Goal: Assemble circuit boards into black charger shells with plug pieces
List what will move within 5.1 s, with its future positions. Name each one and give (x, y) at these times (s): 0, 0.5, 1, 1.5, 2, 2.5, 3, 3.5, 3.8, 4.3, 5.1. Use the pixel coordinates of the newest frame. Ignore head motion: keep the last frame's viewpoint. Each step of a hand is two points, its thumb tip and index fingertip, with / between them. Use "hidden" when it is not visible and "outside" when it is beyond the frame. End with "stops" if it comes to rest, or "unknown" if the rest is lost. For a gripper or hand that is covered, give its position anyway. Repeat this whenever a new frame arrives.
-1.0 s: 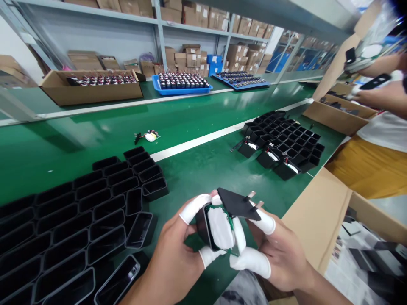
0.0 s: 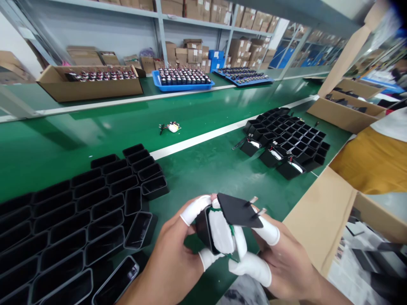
left hand: (218, 242)/(220, 200) (218, 243)/(221, 201) (220, 243)/(219, 200) (219, 242)/(217, 199) (217, 238)/(218, 200) (225, 240)/(220, 200) (224, 246)/(221, 202) (222, 247)/(219, 202) (219, 247)/(220, 202) (229, 244)/(224, 204) (222, 246)/(221, 201)
right hand: (230, 268)/(224, 215) (229, 273)/(229, 211) (228, 268)/(227, 209) (223, 263)/(223, 203) (224, 267)/(223, 201) (230, 267)/(221, 207) (232, 272)/(231, 212) (236, 273)/(233, 213) (230, 273)/(231, 207) (234, 273)/(236, 207) (230, 275)/(226, 210)

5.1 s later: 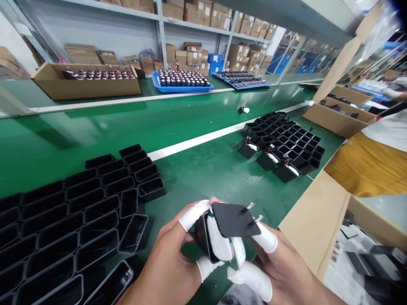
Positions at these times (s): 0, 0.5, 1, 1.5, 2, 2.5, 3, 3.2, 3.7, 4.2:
black charger shell: (205, 236) (205, 235) (206, 227) (208, 229) (209, 228) (210, 226) (210, 226) (210, 226) (214, 232) (208, 223)
green circuit board with white padding and black plug piece: (225, 235) (221, 234) (212, 219) (211, 220) (213, 221) (213, 220) (213, 217) (212, 217) (217, 226) (208, 210)
left hand: (220, 251)/(219, 204) (218, 250)/(220, 208) (217, 238)/(211, 203) (204, 235)/(207, 209) (216, 234)/(205, 207) (218, 233)/(205, 206) (212, 232)/(205, 206) (213, 233)/(204, 206) (203, 233)/(210, 209) (203, 230)/(202, 205)
right hand: (228, 280)/(224, 213) (224, 255)/(220, 199) (207, 233)/(206, 202) (219, 243)/(208, 216) (216, 231)/(215, 215) (219, 214)/(215, 207) (206, 213)/(208, 214) (210, 212)/(209, 209) (223, 238)/(219, 222) (213, 242)/(213, 213)

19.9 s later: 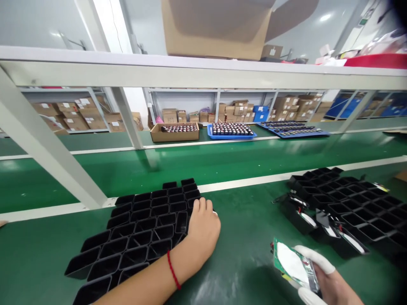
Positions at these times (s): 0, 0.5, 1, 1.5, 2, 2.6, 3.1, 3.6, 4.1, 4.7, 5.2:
black charger shell: hidden (229, 238) (251, 278) (258, 299) (257, 277) (248, 271) (247, 272) (246, 274) (246, 275) (248, 272) (256, 280)
green circuit board with white padding and black plug piece: hidden (297, 274) (285, 265) (300, 288) (295, 295) (270, 282) (270, 273) (270, 271) (269, 272) (258, 275) (267, 281)
left hand: (211, 224)/(214, 222) (227, 275)/(221, 222) outside/(234, 258) (248, 288)/(244, 256) (249, 244)/(258, 247) (246, 241)/(258, 243) (246, 244)/(255, 243) (240, 243)/(254, 241) (253, 281)/(260, 245) (268, 299)/(258, 244) (255, 296)/(263, 254)

